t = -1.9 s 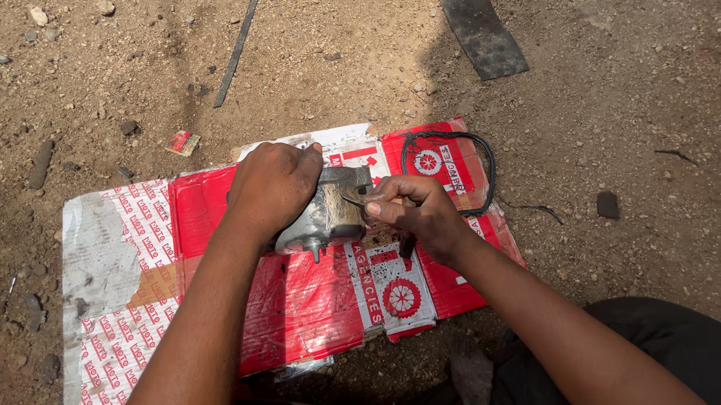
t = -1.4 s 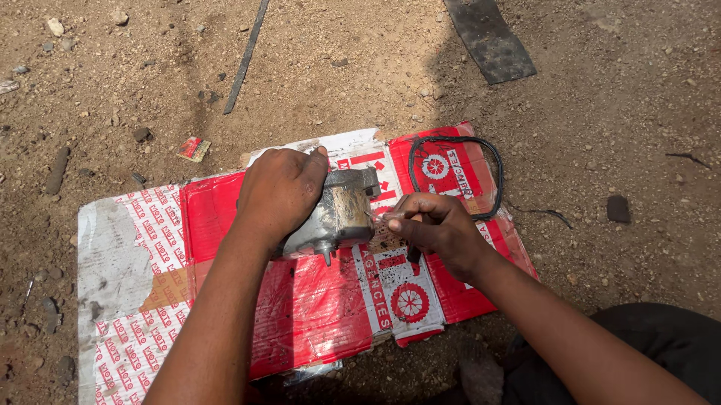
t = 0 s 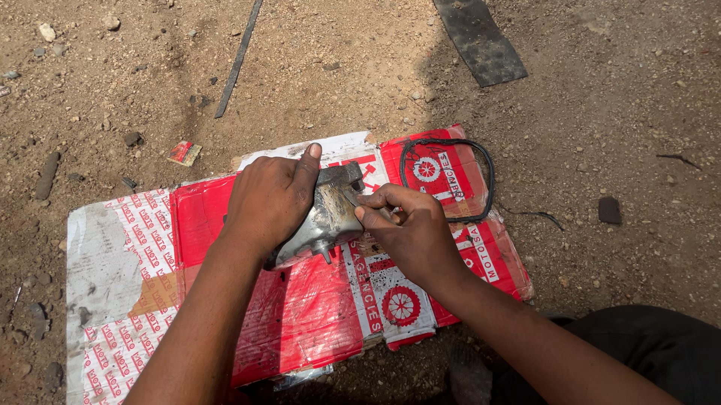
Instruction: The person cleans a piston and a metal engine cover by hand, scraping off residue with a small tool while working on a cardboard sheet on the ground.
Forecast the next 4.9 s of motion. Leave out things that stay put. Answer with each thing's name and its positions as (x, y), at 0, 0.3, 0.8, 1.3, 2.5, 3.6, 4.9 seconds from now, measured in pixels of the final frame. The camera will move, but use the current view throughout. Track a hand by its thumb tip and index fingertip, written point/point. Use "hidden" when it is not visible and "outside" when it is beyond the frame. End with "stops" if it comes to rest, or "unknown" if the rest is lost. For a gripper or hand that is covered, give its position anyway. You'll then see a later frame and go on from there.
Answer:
metal engine cover: (317, 210) (320, 213) (323, 218) (350, 224) (343, 223) (352, 227) (350, 227)
small metal scraping blade: (353, 199) (356, 195) (368, 202) (385, 196) (364, 224) (389, 204) (391, 230)
left hand: (316, 150)/(296, 197) (325, 154)/(303, 198) (341, 163)/(314, 205) (365, 165)/(339, 208) (364, 163)/(346, 205) (361, 162)/(339, 208) (361, 165)/(342, 203)
right hand: (358, 213)/(365, 212) (364, 208)/(361, 209) (378, 212)/(379, 216) (397, 207)/(397, 203) (378, 234)/(384, 234) (409, 212)/(412, 216) (410, 234)/(411, 233)

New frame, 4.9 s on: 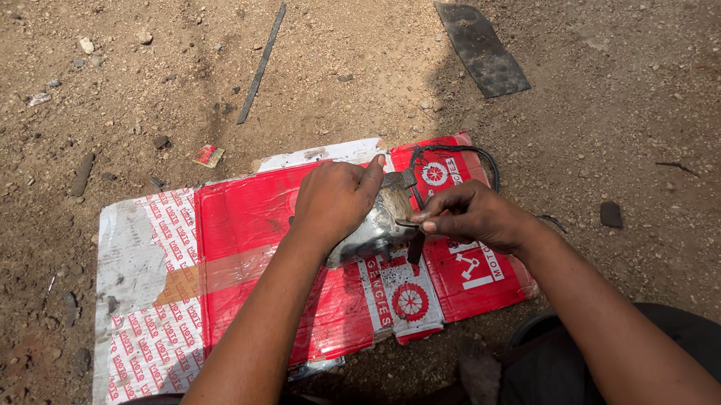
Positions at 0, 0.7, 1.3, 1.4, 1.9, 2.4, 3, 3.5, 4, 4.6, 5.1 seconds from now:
small metal scraping blade: (408, 224) (409, 192) (414, 188) (404, 189) (411, 209) (403, 202) (398, 197) (408, 202) (399, 195) (404, 190) (404, 186)
left hand: (383, 161)/(363, 197) (384, 164)/(363, 201) (421, 287)/(414, 263) (383, 280)/(376, 257) (307, 221)/(292, 212) (365, 181)/(355, 207) (364, 183)/(354, 213) (367, 186)/(355, 213) (360, 182)/(349, 208) (355, 176)/(343, 207) (354, 173)/(342, 204)
right hand: (427, 228)/(426, 228) (426, 197)/(426, 202) (434, 195)/(436, 202) (426, 198)/(423, 198) (428, 218)/(429, 217) (419, 214)/(417, 216) (407, 211)/(403, 216) (418, 216)/(414, 214) (412, 205)/(413, 212) (417, 199)/(419, 210) (419, 193)/(423, 205)

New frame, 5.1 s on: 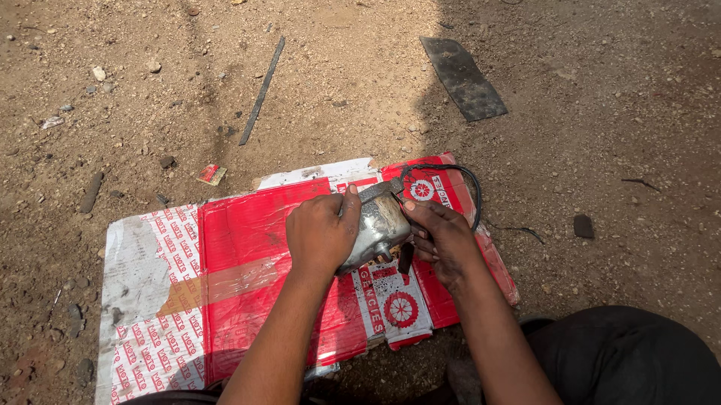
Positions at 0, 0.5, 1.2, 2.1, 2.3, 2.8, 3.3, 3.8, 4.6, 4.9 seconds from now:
small metal scraping blade: (399, 200) (393, 209) (373, 202) (360, 215) (380, 198) (398, 195) (394, 204) (382, 203) (459, 173) (409, 180)
left hand: (354, 189)/(342, 217) (355, 192)/(343, 220) (340, 189)/(337, 202) (339, 176)/(344, 208) (351, 180)/(355, 211) (352, 179)/(353, 212) (357, 181)/(356, 212) (353, 179)/(356, 208) (342, 184)/(345, 205) (339, 178)/(342, 205)
right hand: (413, 206)/(416, 218) (409, 215)/(411, 225) (383, 214)/(381, 193) (370, 227)/(372, 214) (391, 207)/(389, 203) (408, 203)/(407, 206) (404, 212)/(403, 205) (395, 213)/(404, 214) (464, 179)/(472, 190) (419, 186)/(431, 201)

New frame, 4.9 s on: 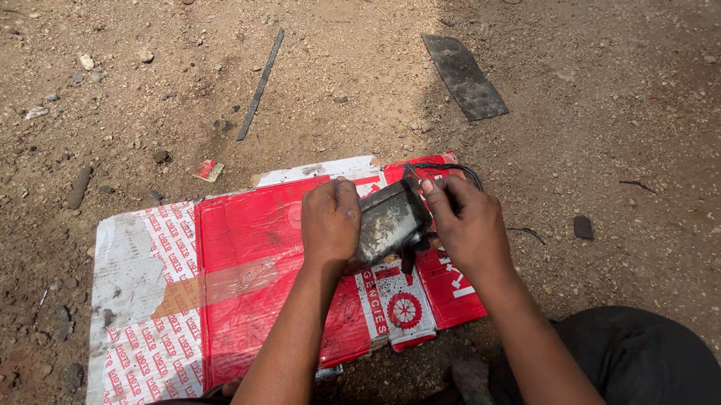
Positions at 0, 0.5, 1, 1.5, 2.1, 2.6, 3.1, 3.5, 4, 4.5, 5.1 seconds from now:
metal engine cover: (381, 224) (370, 224) (372, 222) (368, 226) (366, 224) (366, 234) (368, 222) (363, 222) (365, 225) (381, 228) (389, 233)
small metal scraping blade: (417, 178) (396, 194) (415, 180) (433, 167) (404, 183) (426, 190) (424, 189) (423, 187) (421, 186) (418, 184) (413, 182)
left hand: (345, 175)/(347, 202) (340, 169)/(344, 200) (341, 169)/(341, 195) (338, 170)/(338, 194) (338, 172)/(340, 196) (333, 175)/(336, 197) (338, 167)/(339, 187) (321, 157)/(331, 189) (340, 172)/(343, 198) (370, 187)/(367, 202) (385, 190)/(379, 201)
right hand: (428, 185)/(438, 200) (403, 199)/(427, 217) (412, 190)/(425, 217) (443, 172)/(451, 198) (408, 183)/(421, 211) (432, 196)/(451, 216) (440, 189)/(440, 198) (445, 174)/(453, 186) (427, 194)/(435, 205) (424, 180)/(433, 198) (415, 184)/(429, 205)

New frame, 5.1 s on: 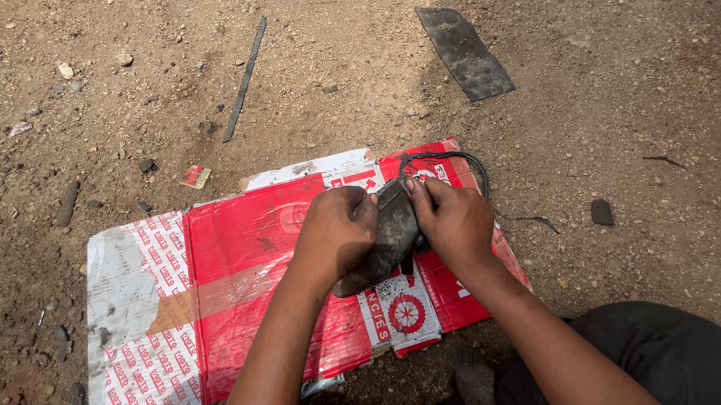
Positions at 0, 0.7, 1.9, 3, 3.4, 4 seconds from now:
left hand: (373, 193)/(369, 203) (372, 199)/(368, 213) (378, 197)/(373, 210) (373, 195)/(369, 208) (373, 192)/(370, 205) (358, 196)/(364, 209)
right hand: (407, 182)/(425, 204) (390, 211)/(414, 225) (396, 204)/(420, 222) (411, 176)/(431, 198) (396, 192)/(419, 211) (405, 176)/(426, 202)

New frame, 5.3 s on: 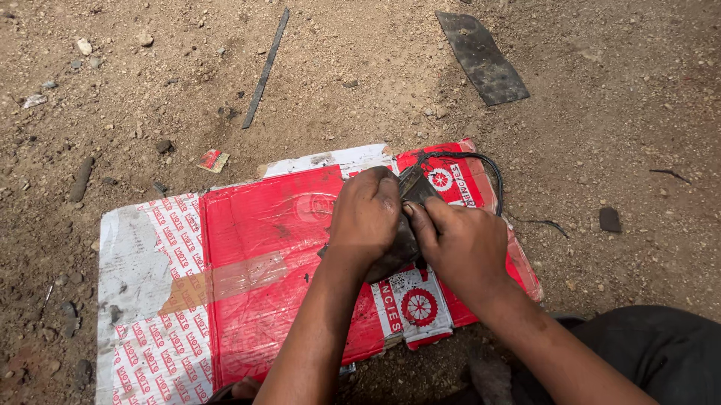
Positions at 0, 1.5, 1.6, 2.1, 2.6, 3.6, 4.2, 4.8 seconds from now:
metal engine cover: (399, 231) (402, 223) (413, 223) (401, 233) (405, 229) (407, 221) (397, 221) (373, 206)
small metal scraping blade: hidden (431, 194) (443, 182) (426, 211) (434, 202) (442, 178) (461, 144) (485, 141)
left hand: (385, 177)/(388, 184) (401, 180)/(397, 189) (403, 183)/(398, 189) (400, 181)/(399, 187) (398, 184)/(397, 192) (398, 181)/(393, 193) (389, 177)/(382, 197) (367, 136)/(348, 178)
right hand: (410, 208)/(432, 225) (429, 196)/(441, 205) (429, 177)/(440, 190) (416, 215)/(424, 205) (422, 204)/(429, 203) (426, 172)/(441, 181) (475, 152)/(474, 146) (497, 152)/(498, 153)

